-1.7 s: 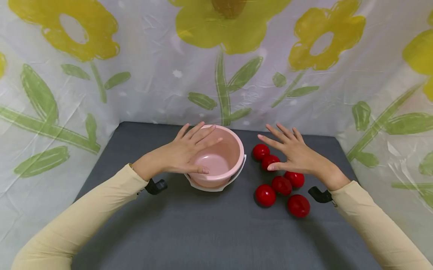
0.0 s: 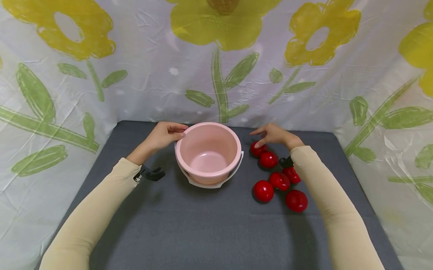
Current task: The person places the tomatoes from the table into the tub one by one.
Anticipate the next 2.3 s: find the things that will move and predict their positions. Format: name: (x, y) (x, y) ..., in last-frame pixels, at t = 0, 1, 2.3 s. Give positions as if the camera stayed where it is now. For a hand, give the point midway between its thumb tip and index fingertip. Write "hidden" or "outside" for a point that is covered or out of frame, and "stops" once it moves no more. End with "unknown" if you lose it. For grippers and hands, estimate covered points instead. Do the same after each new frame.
red tomato: (258, 149) (258, 145) (251, 124)
right hand: (249, 140) (250, 143) (243, 121)

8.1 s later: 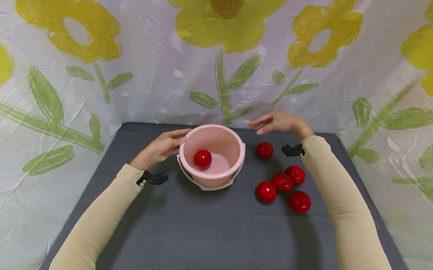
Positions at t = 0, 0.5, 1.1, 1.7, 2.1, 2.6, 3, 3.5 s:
red tomato: (265, 151) (265, 151) (265, 151) (264, 151) (263, 143) (262, 135) (260, 126) (247, 123)
right hand: (249, 129) (254, 138) (255, 145) (255, 147) (254, 140) (252, 131) (250, 122) (238, 119)

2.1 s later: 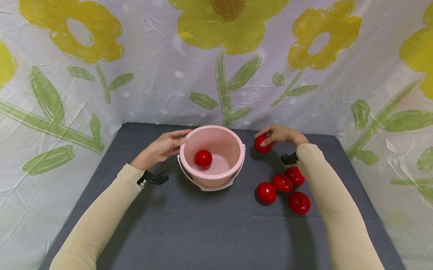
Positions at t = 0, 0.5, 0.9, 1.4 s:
red tomato: (263, 144) (262, 136) (260, 127) (247, 124)
right hand: (254, 141) (252, 132) (250, 123) (238, 119)

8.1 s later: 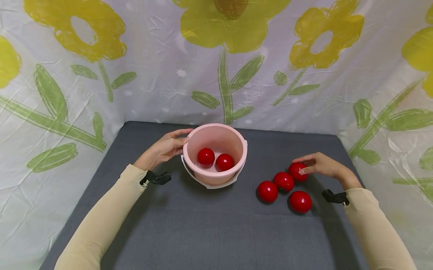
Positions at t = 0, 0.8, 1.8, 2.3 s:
red tomato: (299, 171) (304, 151) (280, 130) (263, 125)
right hand: (291, 168) (298, 146) (273, 126) (255, 119)

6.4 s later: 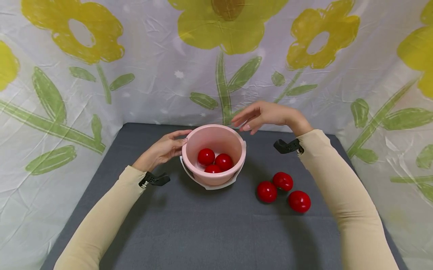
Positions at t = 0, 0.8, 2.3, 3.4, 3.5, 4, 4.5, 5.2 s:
red tomato: (283, 181) (283, 181) (283, 181) (283, 181) (284, 176) (288, 158) (278, 142) (248, 129)
right hand: (235, 125) (270, 138) (275, 177) (275, 177) (277, 173) (280, 154) (270, 138) (240, 125)

